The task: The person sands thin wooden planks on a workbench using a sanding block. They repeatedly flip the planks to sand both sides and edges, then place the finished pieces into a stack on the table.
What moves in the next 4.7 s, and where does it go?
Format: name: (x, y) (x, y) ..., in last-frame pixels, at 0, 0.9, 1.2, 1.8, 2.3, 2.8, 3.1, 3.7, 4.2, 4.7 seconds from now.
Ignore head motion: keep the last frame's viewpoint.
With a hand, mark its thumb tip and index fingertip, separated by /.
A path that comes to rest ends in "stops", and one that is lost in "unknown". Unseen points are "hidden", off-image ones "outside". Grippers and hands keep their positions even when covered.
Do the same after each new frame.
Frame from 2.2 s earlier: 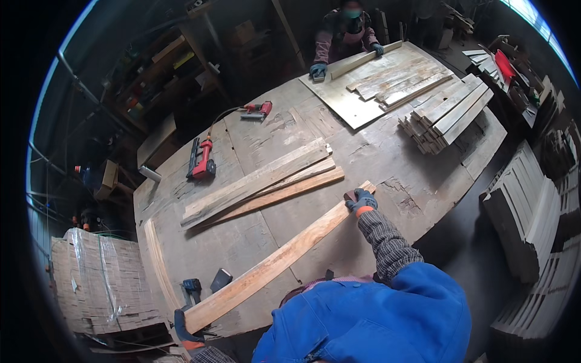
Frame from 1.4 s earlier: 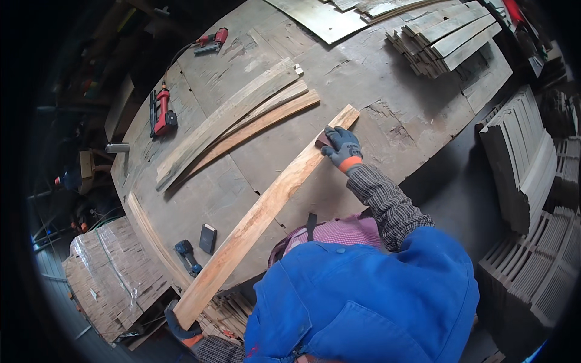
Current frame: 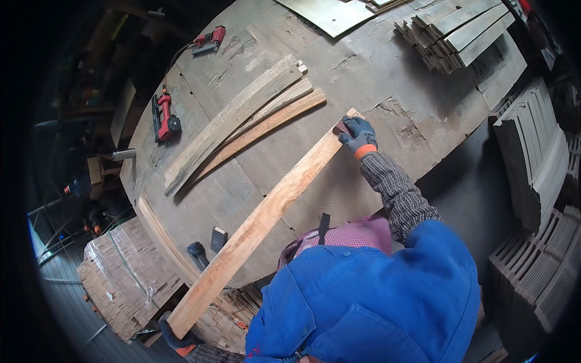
reddish-brown sanding block: (342, 129) (335, 135) (348, 114) (336, 124) (342, 116) (347, 115) (342, 126) (349, 120) (344, 129) (336, 139)
left hand: (164, 327)/(160, 317) (163, 327)/(160, 318) (178, 326)/(159, 322) (175, 331)/(159, 323) (176, 331)/(162, 322) (179, 331)/(163, 324) (185, 332)/(161, 323) (174, 328)/(162, 321) stops
right hand: (341, 137)/(346, 118) (335, 145)/(338, 124) (345, 121)/(353, 107) (334, 132)/(339, 115) (340, 124)/(347, 109) (345, 122)/(352, 108) (342, 134)/(347, 116) (347, 128)/(354, 113) (343, 138)/(349, 120) (334, 149)/(339, 128)

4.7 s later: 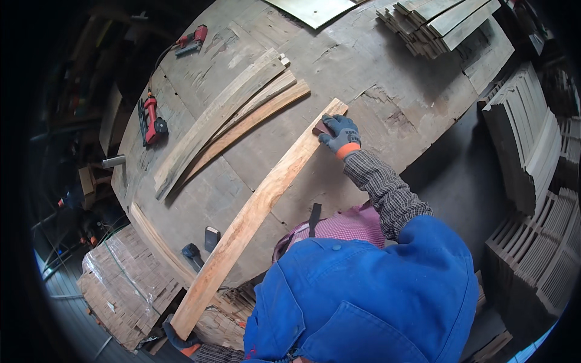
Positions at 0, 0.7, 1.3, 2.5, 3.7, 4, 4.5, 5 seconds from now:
long thin wooden plank: (251, 214) (251, 214) (250, 213) (254, 213) (258, 207) (261, 195) (259, 197) (249, 193)
reddish-brown sanding block: (322, 129) (324, 115) (328, 108) (330, 107) (342, 154) (333, 159) (325, 159) (309, 153)
left hand: (174, 329)/(165, 321) (171, 328)/(161, 321) (170, 329)/(164, 320) (172, 330)/(166, 320) (179, 318)/(177, 309) (182, 303)/(184, 292) (194, 307)/(196, 294) (198, 307)/(199, 295)
right hand: (321, 139)/(325, 118) (324, 122)/(330, 105) (325, 115)/(333, 98) (328, 114)/(334, 99) (339, 142)/(340, 138) (343, 146)/(326, 147) (336, 143)/(317, 144) (315, 136)/(302, 136)

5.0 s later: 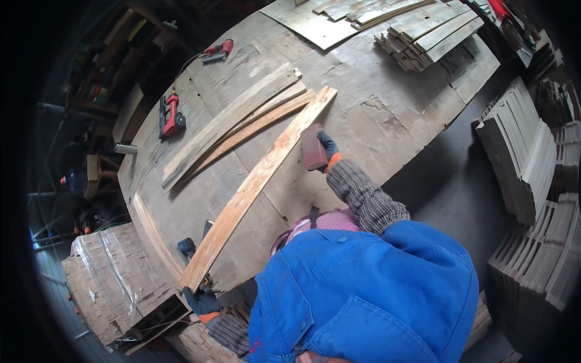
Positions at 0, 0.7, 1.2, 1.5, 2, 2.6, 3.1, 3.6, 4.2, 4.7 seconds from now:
long thin wooden plank: (255, 182) (260, 201) (261, 202) (262, 203) (268, 209) (268, 205) (263, 195) (267, 183) (281, 62) (232, 193)
reddish-brown sanding block: (314, 148) (316, 163) (323, 138) (300, 136) (307, 130) (320, 122) (371, 149) (363, 152) stops
left hand: (184, 290)/(188, 279) (180, 302)/(182, 295) (175, 301)/(177, 292) (174, 302)/(171, 296) (175, 306)/(170, 302) (165, 299)/(168, 294) (175, 280)/(183, 275) (203, 282)/(209, 276) (192, 256)/(195, 250) (153, 304)/(154, 282)
right hand: (320, 131)/(308, 134) (321, 148)/(309, 154) (315, 135)/(322, 125) (300, 148)/(305, 127) (309, 145)/(311, 125) (323, 139)/(326, 119) (339, 143)/(346, 136) (298, 128)/(286, 129) (240, 41)/(243, 42) (255, 177)/(234, 172)

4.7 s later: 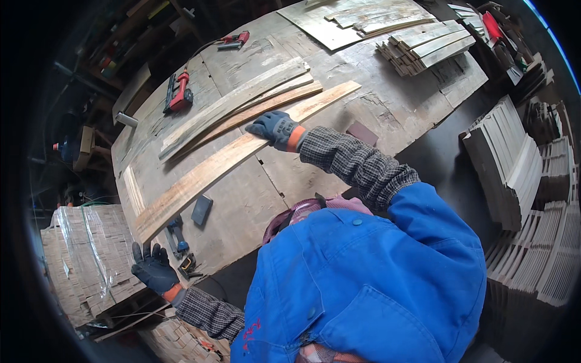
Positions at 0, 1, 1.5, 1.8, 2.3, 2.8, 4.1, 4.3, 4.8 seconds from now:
long thin wooden plank: (241, 149) (266, 170) (267, 168) (269, 158) (273, 160) (261, 170) (264, 185) stops
reddish-brown sanding block: (362, 134) (354, 130) (352, 124) (280, 121) (301, 103) (263, 138) (292, 118) (315, 101) (310, 104)
left hand: (131, 261)/(136, 239) (166, 257)/(175, 245) (168, 247)/(176, 236) (174, 233)/(182, 224) (189, 235)/(182, 229) (162, 246)/(167, 238) (152, 269)/(147, 263) (151, 268)/(150, 263) (153, 264)/(154, 260)
right hand: (265, 137)/(247, 129) (351, 143)/(360, 123) (346, 132)/(358, 115) (285, 145)/(285, 117) (302, 117)/(308, 101) (271, 158)/(267, 138) (297, 138)/(296, 120) (315, 118)/(319, 104) (314, 120)/(317, 106)

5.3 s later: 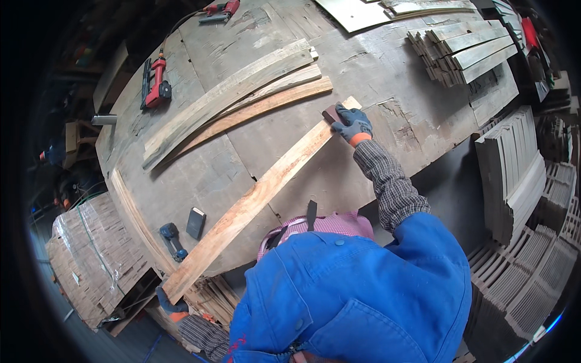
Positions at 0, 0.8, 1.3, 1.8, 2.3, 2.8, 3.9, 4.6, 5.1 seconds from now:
long thin wooden plank: (261, 193) (292, 162) (294, 166) (280, 179) (275, 184) (269, 192) (250, 193) (252, 181) (251, 183)
reddish-brown sanding block: (333, 115) (222, 224) (303, 145) (323, 140) (285, 186) (259, 216) (282, 181) (299, 160) (366, 100)
left hand: (157, 290)/(159, 282) (206, 223)/(211, 215) (211, 221)/(218, 214) (204, 244)/(199, 238) (197, 259)/(191, 251) (204, 255)/(198, 246) (168, 297)/(162, 287) (150, 284)/(150, 282) (147, 285)/(146, 284)
right hand: (335, 124)/(342, 105) (241, 219)/(230, 193) (305, 149)/(315, 124) (321, 142)/(332, 118) (288, 184)/(292, 156) (269, 207)/(266, 177) (286, 181)/(289, 153) (299, 165)/(303, 140) (362, 105)/(372, 94)

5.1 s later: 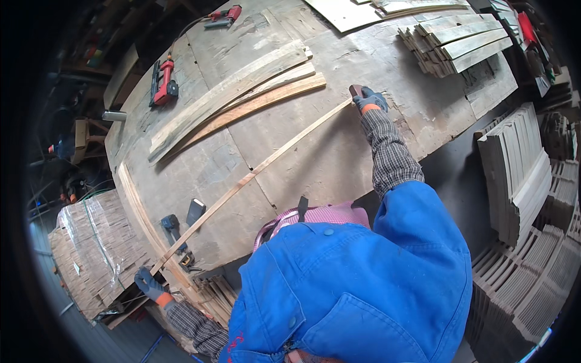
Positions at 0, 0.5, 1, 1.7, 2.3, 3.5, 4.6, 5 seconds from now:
long thin wooden plank: (250, 176) (239, 176) (239, 184) (243, 184) (241, 184) (277, 243) (177, 252) (147, 233)
reddish-brown sanding block: (357, 93) (319, 128) (351, 106) (280, 137) (377, 148) (368, 154) stops
left hand: (142, 268)/(141, 268) (128, 265)/(119, 256) (134, 268)/(128, 259) (145, 273)/(134, 262) (146, 278)/(130, 266) (234, 295)/(229, 293) (237, 309)/(228, 313) (193, 275)/(185, 281)
right hand: (355, 98)/(366, 89) (317, 141)/(326, 122) (346, 115)/(358, 103) (286, 151)/(287, 127) (371, 149)/(384, 136) (309, 170)/(309, 174) (179, 254)/(183, 254) (208, 229)/(210, 231)

